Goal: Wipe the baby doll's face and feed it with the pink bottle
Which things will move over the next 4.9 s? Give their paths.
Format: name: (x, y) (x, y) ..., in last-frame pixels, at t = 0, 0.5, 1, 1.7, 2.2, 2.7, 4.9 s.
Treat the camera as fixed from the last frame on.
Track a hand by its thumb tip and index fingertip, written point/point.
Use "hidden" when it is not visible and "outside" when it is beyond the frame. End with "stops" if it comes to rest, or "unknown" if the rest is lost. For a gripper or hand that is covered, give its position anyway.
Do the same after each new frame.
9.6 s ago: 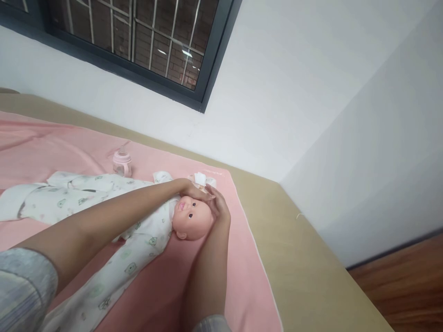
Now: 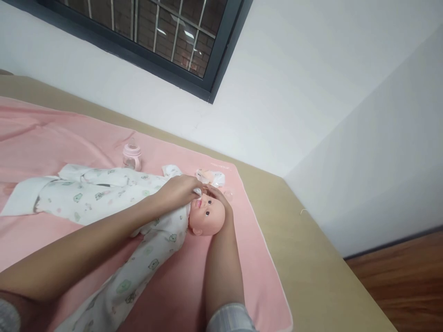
white folded wipe: (197, 193) (199, 199) (200, 191) (192, 176) (211, 169) (213, 174) (217, 181)
left hand: (194, 194)/(200, 197) (198, 201)/(203, 205) (198, 192)/(203, 195) (196, 173)/(199, 164) (169, 139)/(169, 130) (126, 118)/(124, 111) (138, 154)/(134, 141)

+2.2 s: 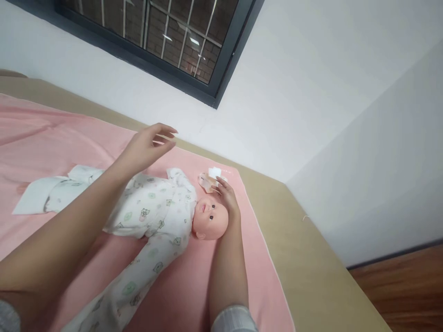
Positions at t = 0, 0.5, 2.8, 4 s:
white folded wipe: (215, 173) (216, 178) (220, 185) hidden
pink baby bottle: (140, 159) (140, 159) (141, 152) (202, 169)
clear bottle cap: hidden hidden (236, 196) (211, 163)
left hand: (177, 144)/(177, 135) (137, 123)/(135, 116) (145, 157)/(141, 144) (204, 184)/(205, 153)
right hand: (217, 185)/(216, 178) (219, 188)/(218, 183) (228, 195)/(240, 189) (193, 177)/(218, 143)

